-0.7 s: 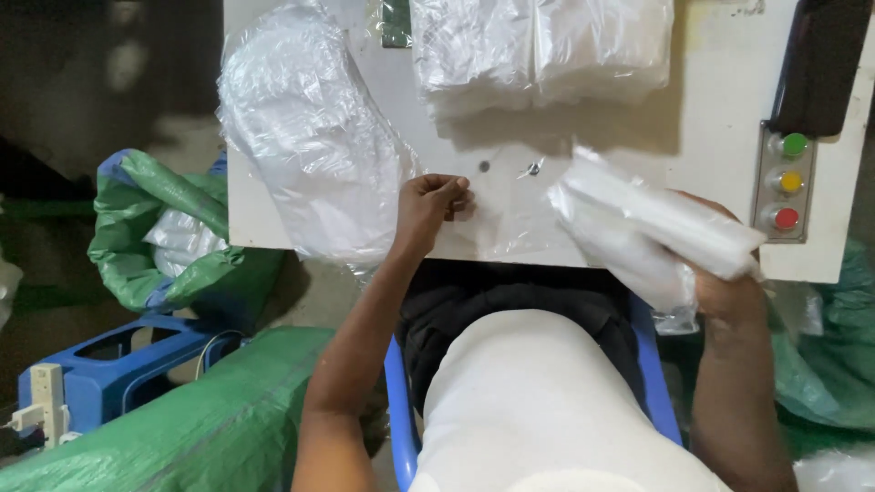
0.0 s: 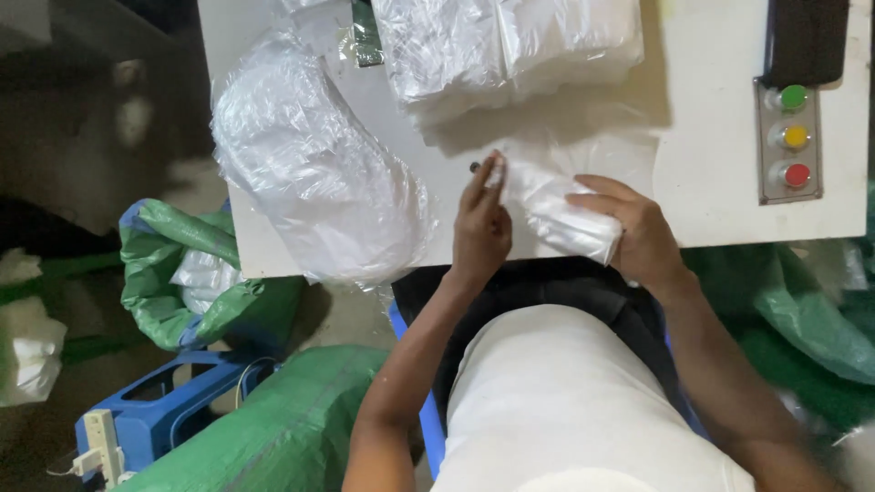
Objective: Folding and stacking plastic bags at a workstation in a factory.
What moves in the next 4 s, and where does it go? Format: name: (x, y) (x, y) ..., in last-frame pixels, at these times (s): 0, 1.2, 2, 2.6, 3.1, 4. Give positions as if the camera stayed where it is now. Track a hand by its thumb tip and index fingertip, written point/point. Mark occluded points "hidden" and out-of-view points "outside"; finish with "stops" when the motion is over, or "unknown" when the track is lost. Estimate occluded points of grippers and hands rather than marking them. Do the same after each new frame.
folded bundle of clear plastic bags: (563, 208) (584, 185) (551, 229) (544, 246) (483, 175) (510, 183)
left hand: (492, 206)/(504, 166) (549, 220)/(549, 183) (548, 198)/(538, 157) (539, 208)/(518, 204) (488, 207)/(479, 196) (549, 200)/(548, 191)
right hand: (576, 247)/(569, 199) (536, 184)/(535, 141) (560, 177)/(566, 163) (550, 212)/(570, 211) outside (558, 186)/(558, 207)

